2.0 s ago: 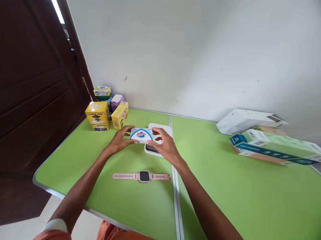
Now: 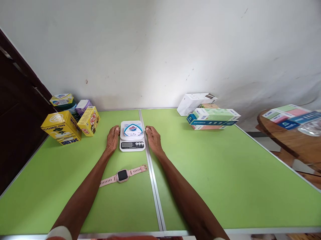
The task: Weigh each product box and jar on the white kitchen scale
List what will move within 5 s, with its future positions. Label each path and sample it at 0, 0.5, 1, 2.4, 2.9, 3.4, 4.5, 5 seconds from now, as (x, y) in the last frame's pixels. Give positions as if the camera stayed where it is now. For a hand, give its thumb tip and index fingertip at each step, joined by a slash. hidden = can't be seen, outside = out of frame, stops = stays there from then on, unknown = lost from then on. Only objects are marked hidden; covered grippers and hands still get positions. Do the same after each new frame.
white and blue soap box: (132, 130) (132, 130) (132, 129) hidden hidden hidden (217, 134) (217, 134)
large yellow COME ON box: (62, 127) (62, 127) (62, 127) (62, 127) (62, 127) (64, 128) (72, 152) (130, 120)
left hand: (117, 127)/(119, 127) (118, 127)/(119, 127) (131, 134)/(126, 123) (194, 161)/(190, 142) (85, 133)/(61, 127) (79, 134)/(49, 134) (86, 165)/(79, 156) (137, 135)/(127, 120)
right hand: (147, 128)/(144, 128) (139, 130)/(146, 120) (131, 135)/(133, 122) unknown

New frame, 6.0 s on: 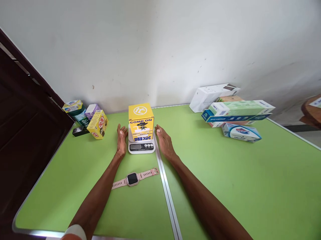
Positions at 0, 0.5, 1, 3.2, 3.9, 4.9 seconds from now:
large yellow COME ON box: (141, 122) (141, 122) (138, 120) hidden hidden (287, 142)
yellow snack box with red lettering: (98, 124) (98, 124) (98, 124) (98, 124) (100, 133) (142, 125)
right hand: (158, 129)/(154, 125) (158, 129)/(152, 127) (147, 133)/(149, 121) (173, 151)/(187, 132) (103, 129)/(107, 121) (160, 130)/(160, 126)

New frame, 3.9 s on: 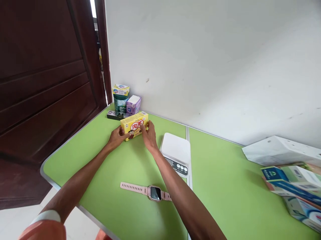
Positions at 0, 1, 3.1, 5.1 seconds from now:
yellow snack box with red lettering: (134, 125) (186, 142) (183, 140) outside
left hand: (132, 134)/(127, 129) (171, 142)/(165, 127) (169, 142)/(163, 131) (297, 231)/(290, 199)
right hand: (140, 124)/(144, 116) (207, 158)/(204, 152) (197, 158)/(202, 146) outside/(314, 238)

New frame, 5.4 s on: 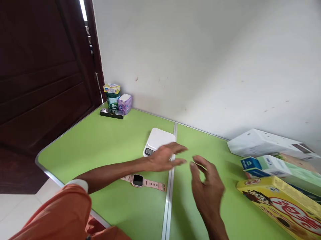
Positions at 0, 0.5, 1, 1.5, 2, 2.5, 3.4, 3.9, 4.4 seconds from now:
purple and white pack: (125, 103) (125, 102) (129, 103) (159, 118) (170, 134) stops
left hand: (187, 162)/(188, 151) (128, 110)/(120, 102) (132, 110)/(126, 105) (157, 124)/(151, 116) (168, 143)/(162, 122) (145, 129)/(139, 121) (145, 128)/(141, 124) stops
right hand: (192, 163)/(193, 157) (132, 102)/(133, 103) (131, 95)/(132, 103) (170, 113)/(167, 121) (187, 140)/(179, 138) (195, 150)/(185, 148) (191, 149)/(184, 149) stops

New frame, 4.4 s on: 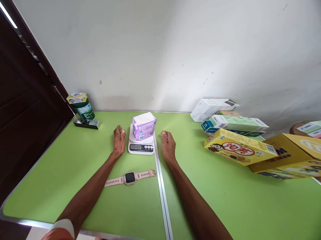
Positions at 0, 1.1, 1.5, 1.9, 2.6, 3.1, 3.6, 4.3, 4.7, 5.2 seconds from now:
purple and white pack: (144, 126) (184, 132) (280, 178) (267, 168) (259, 166) stops
yellow and white soap box: (77, 98) (77, 98) (77, 98) (77, 98) (77, 98) (77, 98) (79, 99) (100, 113) (144, 130) (142, 129)
left hand: (123, 129)/(120, 125) (186, 141)/(175, 127) (279, 190)/(260, 163) (255, 175)/(249, 151) (197, 188)/(196, 168) (100, 124)/(91, 119) (88, 103)/(67, 91) (106, 121)/(98, 110) (148, 140)/(143, 129) (132, 126)/(127, 120)
right hand: (164, 133)/(160, 134) (203, 137)/(193, 135) (316, 194)/(289, 189) (267, 178)/(264, 178) (209, 176)/(216, 171) (110, 127)/(112, 122) (99, 125)/(103, 118) (107, 122)/(113, 110) (148, 136)/(148, 128) (158, 129)/(156, 125)

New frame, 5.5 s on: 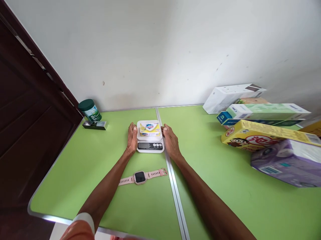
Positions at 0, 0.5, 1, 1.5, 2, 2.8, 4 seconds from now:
yellow and white soap box: (149, 128) (149, 128) (149, 128) (149, 128) (147, 125) (240, 164) (237, 154)
left hand: (134, 126)/(132, 122) (135, 127)/(134, 123) (138, 127)/(135, 123) (143, 129)/(134, 122) (147, 133)/(141, 121) (241, 175)/(242, 156) (179, 154)/(176, 146)
right hand: (165, 127)/(161, 124) (165, 128)/(160, 125) (164, 128)/(159, 125) (159, 129)/(161, 121) (148, 131)/(154, 119) (270, 179)/(276, 160) (186, 152)/(185, 145)

